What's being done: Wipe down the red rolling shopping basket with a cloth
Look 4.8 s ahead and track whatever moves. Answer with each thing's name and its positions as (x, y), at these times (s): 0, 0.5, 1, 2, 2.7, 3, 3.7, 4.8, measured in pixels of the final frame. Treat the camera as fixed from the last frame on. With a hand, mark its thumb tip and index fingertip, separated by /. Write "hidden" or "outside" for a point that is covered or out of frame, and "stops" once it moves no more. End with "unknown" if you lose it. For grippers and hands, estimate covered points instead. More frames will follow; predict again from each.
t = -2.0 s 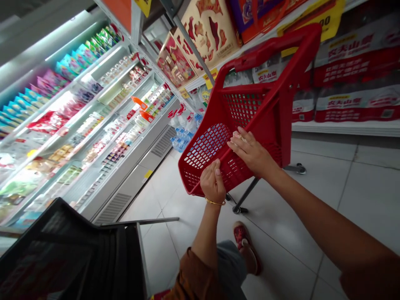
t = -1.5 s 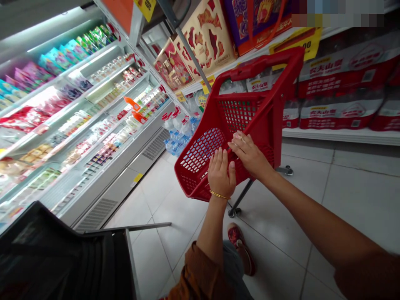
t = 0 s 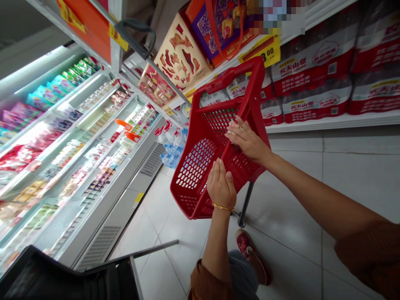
red rolling shopping basket: (218, 148) (216, 152) (210, 159) (216, 160) (214, 165) (213, 165) (216, 162) (227, 153)
small white cloth: (233, 127) (232, 133) (229, 148) (227, 160) (242, 136) (249, 123) (229, 161) (234, 170)
left hand: (228, 173)/(222, 159) (223, 180)/(219, 164) (213, 194)/(212, 176) (229, 190)/(223, 171) (230, 191)/(224, 171) (230, 190)/(225, 171) (230, 192)/(225, 170) (230, 195)/(228, 165)
right hand: (233, 140)/(223, 137) (230, 146)/(223, 145) (228, 159)/(219, 158) (228, 176)/(216, 166) (245, 150)/(229, 145) (250, 139)/(236, 131) (228, 178)/(218, 167) (227, 186)/(229, 172)

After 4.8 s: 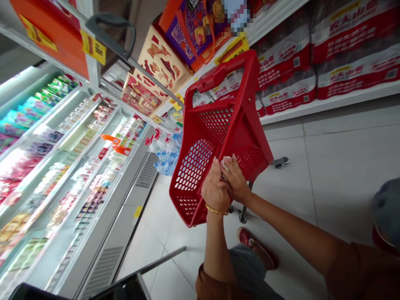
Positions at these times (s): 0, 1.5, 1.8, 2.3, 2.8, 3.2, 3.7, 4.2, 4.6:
red rolling shopping basket: (216, 148) (235, 128) (237, 128) stops
small white cloth: (226, 163) (233, 170) (237, 172) (234, 155) (231, 157) (235, 160) (239, 165) (242, 167) (241, 158)
left hand: (224, 186)/(220, 160) (229, 173)/(219, 153) (229, 172)/(220, 152) (229, 171)/(217, 153) (229, 170)/(218, 152) (229, 171)/(219, 152) (231, 170)/(219, 153) (235, 170)/(219, 152) (238, 164)/(230, 146)
right hand: (221, 180)/(221, 166) (235, 180)/(225, 174) (238, 181)/(230, 175) (233, 169)/(228, 159) (231, 168)/(223, 159) (235, 171)/(228, 162) (240, 175)/(231, 168) (245, 177)/(236, 169) (238, 170)/(236, 160)

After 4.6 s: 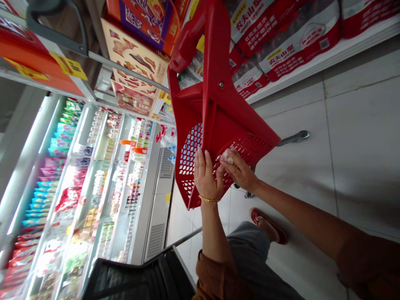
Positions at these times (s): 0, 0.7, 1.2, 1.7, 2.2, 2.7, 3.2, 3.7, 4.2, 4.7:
small white cloth: (226, 157) (223, 150) (236, 152) (245, 152) (214, 137) (220, 134) (241, 138) (250, 143) (255, 145) (232, 136)
left hand: (220, 167)/(206, 150) (211, 168)/(204, 151) (212, 168)/(205, 151) (212, 167)/(206, 150) (213, 168)/(205, 151) (212, 168)/(204, 151) (213, 167)/(205, 150) (220, 165)/(206, 150) (224, 158)/(209, 143) (229, 156)/(214, 138)
right hand: (227, 168)/(219, 161) (224, 163)/(213, 155) (238, 162)/(230, 154) (244, 163)/(239, 155) (212, 151)/(203, 140) (219, 149)/(210, 137) (238, 151)/(234, 141) (248, 154)/(244, 145) (255, 156)/(251, 147) (226, 152)/(221, 140)

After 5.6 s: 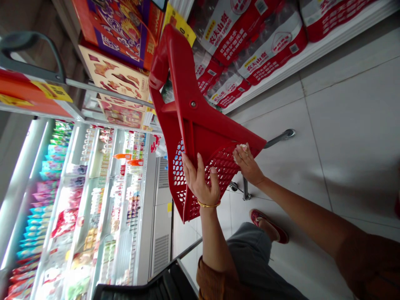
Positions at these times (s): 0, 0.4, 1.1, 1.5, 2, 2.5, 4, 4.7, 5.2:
red rolling shopping basket: (201, 140) (200, 142) (193, 144) (188, 149) (180, 158) (178, 167) (170, 201) (164, 221) (159, 223)
small white cloth: (241, 150) (241, 153) (201, 150) (209, 133) (189, 151) (185, 131) (168, 130) (164, 160) (169, 175)
left hand: (212, 168)/(200, 153) (211, 171)/(190, 156) (204, 177)/(186, 159) (204, 177)/(187, 158) (200, 185)/(185, 160) (203, 181)/(186, 161) (200, 207)/(180, 194) (191, 204)/(165, 184) (184, 208)/(169, 183)
right hand: (241, 160)/(235, 153) (240, 163)/(234, 156) (209, 161)/(192, 159) (216, 143)/(200, 142) (202, 164)/(184, 163) (200, 142)/(178, 142) (183, 141)/(166, 143) (176, 171)/(165, 168) (180, 187)/(157, 181)

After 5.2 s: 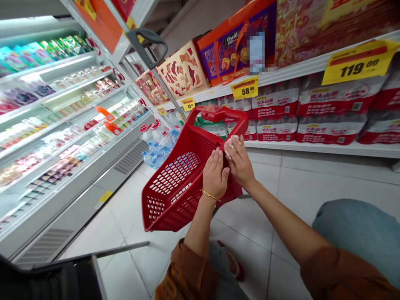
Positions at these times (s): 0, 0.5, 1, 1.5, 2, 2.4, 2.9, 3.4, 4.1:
red rolling shopping basket: (194, 172) (201, 168) (206, 164) (205, 167) (204, 167) (208, 165) (210, 164) (212, 161) (217, 160)
small white cloth: (232, 145) (235, 150) (235, 157) (231, 161) (226, 156) (227, 161) (229, 167) (226, 149) (229, 162)
left hand: (228, 169)/(223, 150) (226, 164)/(225, 148) (229, 164)/(224, 147) (219, 173)/(223, 159) (217, 173)/(222, 165) (218, 173)/(222, 164) (218, 169)/(221, 160) (220, 167)/(222, 158) (218, 162)/(220, 155)
right hand: (228, 157)/(222, 144) (228, 162)/(227, 149) (228, 167)/(227, 157) (230, 172)/(224, 164) (223, 168)/(219, 159) (224, 172)/(219, 165) (227, 176)/(222, 170) (220, 161)/(220, 150) (226, 170)/(224, 162)

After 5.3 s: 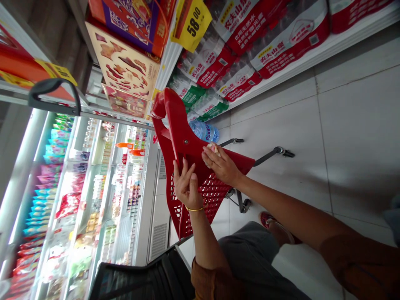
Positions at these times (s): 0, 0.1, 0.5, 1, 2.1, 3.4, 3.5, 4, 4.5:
small white cloth: (211, 150) (213, 151) (221, 152) (233, 155) (235, 150) (221, 142) (224, 141) (235, 149) (243, 152)
left hand: (194, 174)/(195, 165) (194, 174)/(195, 165) (193, 175)/(193, 165) (197, 173)/(198, 163) (202, 182)/(209, 167) (200, 182)/(210, 164) (201, 182)/(210, 164) (201, 184)/(212, 165) (201, 185)/(212, 163)
right hand: (212, 162)/(200, 156) (215, 163)/(202, 156) (222, 164)/(213, 157) (231, 166)/(225, 156) (234, 161)/(227, 153) (221, 154)/(211, 145) (223, 154)/(214, 145) (235, 159)/(227, 151) (243, 161)/(235, 153)

